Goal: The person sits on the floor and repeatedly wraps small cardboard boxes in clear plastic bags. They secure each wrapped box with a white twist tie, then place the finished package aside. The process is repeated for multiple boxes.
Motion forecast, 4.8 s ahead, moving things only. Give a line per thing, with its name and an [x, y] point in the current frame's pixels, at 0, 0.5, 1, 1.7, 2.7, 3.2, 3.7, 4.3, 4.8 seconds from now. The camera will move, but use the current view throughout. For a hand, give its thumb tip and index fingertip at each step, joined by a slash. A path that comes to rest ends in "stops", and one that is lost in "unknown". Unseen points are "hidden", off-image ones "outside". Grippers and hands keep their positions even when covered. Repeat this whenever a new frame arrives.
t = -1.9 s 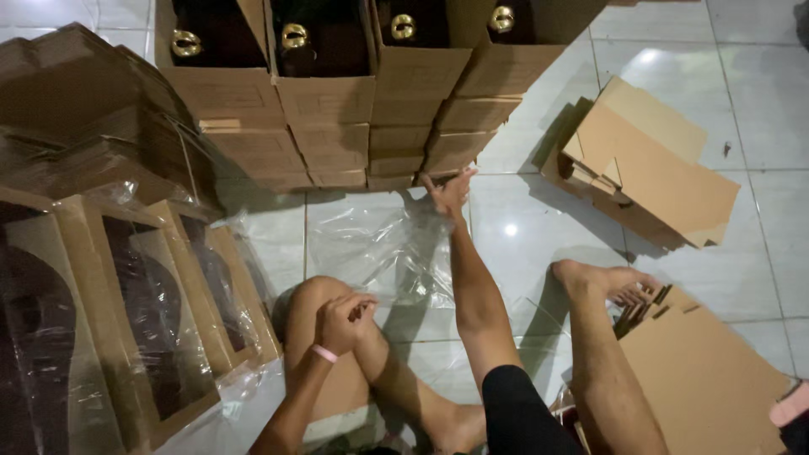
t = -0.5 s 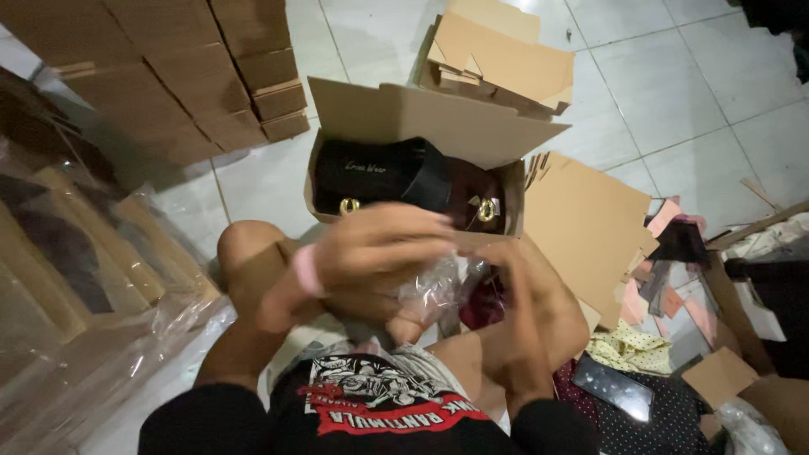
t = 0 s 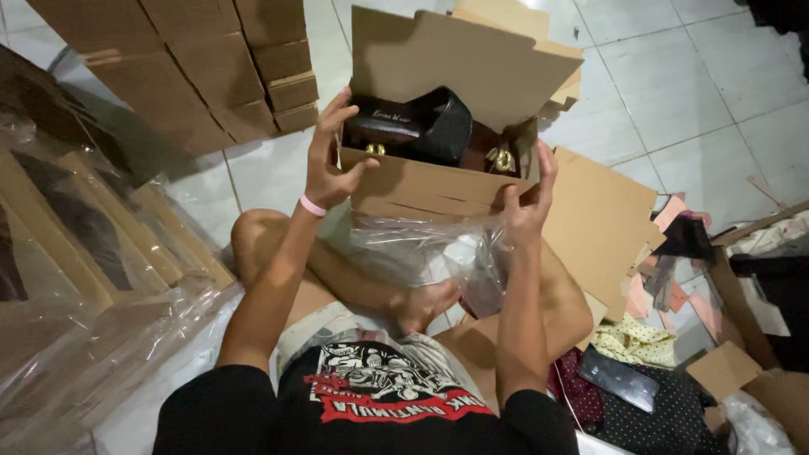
stack of cardboard shoe boxes with black sandals: [442, 154] [443, 160] [436, 166] stops
clear plastic bag: [427, 253] [427, 253] [427, 253] [418, 251] [447, 169] [451, 118] [447, 126] [436, 148] [435, 167]
left hand: [381, 162]/[355, 110] [368, 154]/[363, 120] [412, 80]/[371, 96] [328, 181]/[318, 196] [335, 213]/[339, 202] [361, 54]/[362, 28] [246, 20]/outside [347, 211]/[351, 203] [374, 216]/[354, 192]
right hand: [508, 180]/[547, 144] [511, 184]/[511, 180] [523, 196]/[530, 185] [537, 226]/[552, 246] [516, 183]/[507, 188] [518, 182]/[509, 179] [487, 189]/[481, 190] [465, 194]/[462, 195] [463, 188]/[468, 191]

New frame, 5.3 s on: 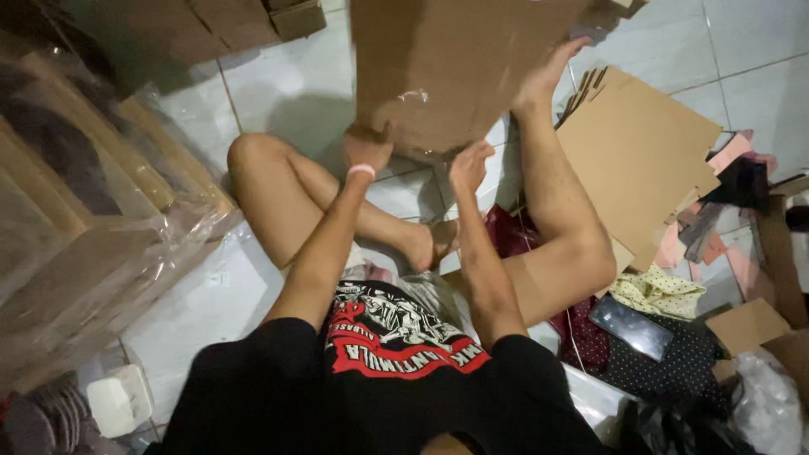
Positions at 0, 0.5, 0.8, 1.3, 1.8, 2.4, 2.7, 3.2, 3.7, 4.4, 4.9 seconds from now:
stack of cardboard shoe boxes with black sandals: [455, 70] [355, 105] [352, 86] [129, 169] [99, 278] [399, 415] outside [449, 386] [458, 352] outside hidden
clear plastic bag: [442, 95] [401, 103] [413, 58] [378, 123] [345, 160] [423, 371] [447, 358] [458, 362] [460, 367] [481, 277] [469, 253]
left hand: [398, 127]/[377, 129] [319, 104]/[321, 105] unknown
right hand: [452, 143]/[490, 138] [473, 148]/[472, 138] [554, 32]/[553, 50] [550, 21]/[511, 59] [393, 128]/[392, 107] outside/[494, 364] outside/[498, 376] outside [505, 428]/[510, 340] [446, 232]/[461, 219] [454, 239]/[431, 212]

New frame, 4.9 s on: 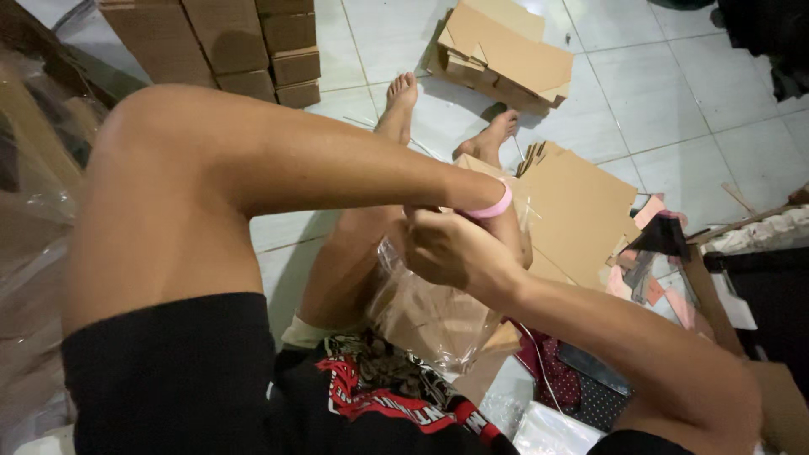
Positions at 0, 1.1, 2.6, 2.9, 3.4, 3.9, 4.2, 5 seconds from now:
stack of cardboard shoe boxes with black sandals: [445, 272] [447, 241] [453, 245] [453, 249] [441, 258] [445, 246] [455, 250] [434, 230]
clear plastic bag: [445, 272] [450, 240] [455, 239] [457, 245] [444, 258] [449, 250] [457, 253] [438, 228]
left hand: [476, 233]/[470, 219] [458, 267]/[442, 240] [455, 251]/[455, 244] [467, 251]/[472, 227] [432, 231]/[443, 224] [430, 264]/[439, 258] [459, 267]/[477, 259] [428, 238]/[430, 229]
right hand: [433, 249]/[413, 226] [470, 208]/[466, 217] [474, 250]/[470, 242] [486, 229]/[479, 241] [474, 269]/[464, 275] [465, 269]/[458, 274] [469, 261]/[473, 256] [451, 231]/[452, 223]

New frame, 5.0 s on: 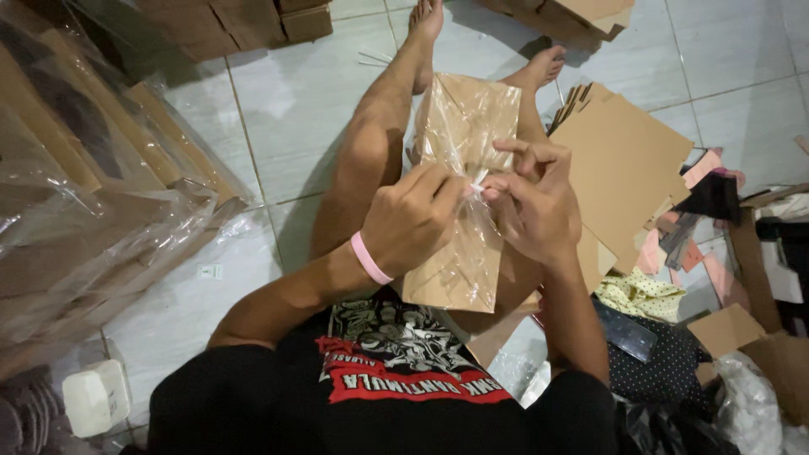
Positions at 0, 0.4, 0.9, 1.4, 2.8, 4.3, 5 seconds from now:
stack of cardboard shoe boxes with black sandals: [463, 192] [460, 193] [459, 196] [332, 170] [202, 321] hidden hidden
clear plastic bag: [468, 190] [461, 188] [461, 191] [327, 164] [206, 325] hidden hidden
left hand: [456, 202]/[458, 191] [462, 189]/[463, 187] [418, 181]/[423, 170] [310, 168]/[270, 121] [127, 385]/[86, 384] [579, 296]/[596, 288] [438, 376]/[443, 373]
right hand: [482, 193]/[484, 185] [472, 190]/[476, 172] [499, 187]/[503, 192] [449, 170]/[445, 179] [281, 238]/[267, 208] [504, 423]/[519, 432] outside

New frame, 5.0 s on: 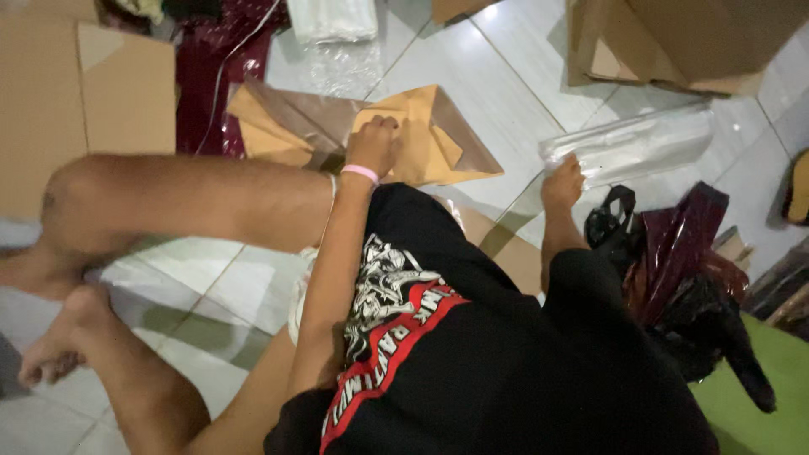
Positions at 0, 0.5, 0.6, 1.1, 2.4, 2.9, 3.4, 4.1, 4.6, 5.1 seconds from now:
bundle of clear plastic bags: [628, 148] [416, 72] outside outside hidden [46, 232] stops
clear plastic bag: hidden hidden hidden hidden hidden outside [79, 433] [118, 411] [170, 383] [193, 345]
left hand: [403, 135]/[397, 127] [381, 136]/[338, 94] [297, 174]/[240, 144] [234, 351]/[230, 351] [169, 393]/[155, 407] outside outside outside outside [231, 433]/[198, 452]
right hand: [550, 159]/[572, 145] [407, 106]/[403, 97] [279, 79]/[267, 67] outside unknown

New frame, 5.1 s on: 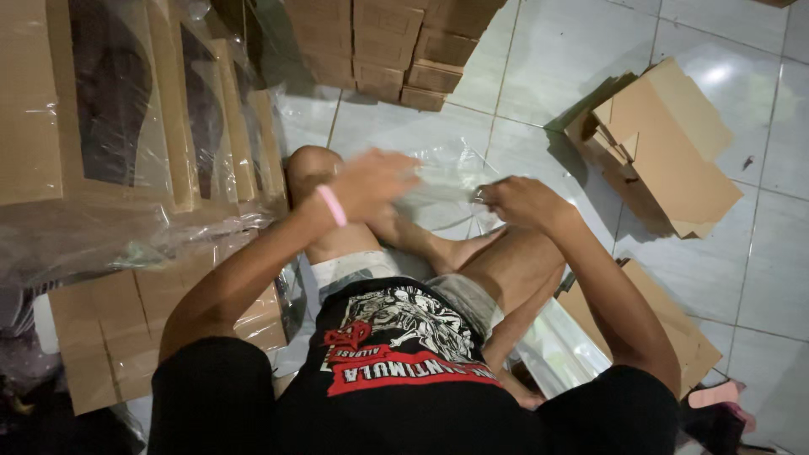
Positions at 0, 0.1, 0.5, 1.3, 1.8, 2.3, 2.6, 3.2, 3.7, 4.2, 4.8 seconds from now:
stack of cardboard shoe boxes with black sandals: [445, 51] [445, 51] [445, 51] outside [547, 3] [527, 111] [525, 111] [468, 121] [488, 125] [489, 110] [487, 119]
clear plastic bag: [445, 187] [418, 184] [428, 190] [450, 210] stops
left hand: [394, 206]/[413, 187] [418, 204]/[442, 181] [399, 172]/[402, 162] outside [588, 94]/[632, 44] [413, 137]/[417, 95] [448, 138]/[446, 113] [380, 173]/[370, 131] [392, 169]/[391, 140] [419, 98]/[391, 35] [420, 107]/[403, 98]
right hand: [493, 210]/[480, 198] [485, 200]/[462, 184] [472, 154]/[461, 144] [427, 59]/[468, 43] [480, 155]/[511, 124] [498, 208]/[513, 166] [493, 205]/[500, 182] [518, 176]/[515, 161] [534, 152]/[516, 136] [580, 157]/[605, 116] [559, 168]/[559, 142]

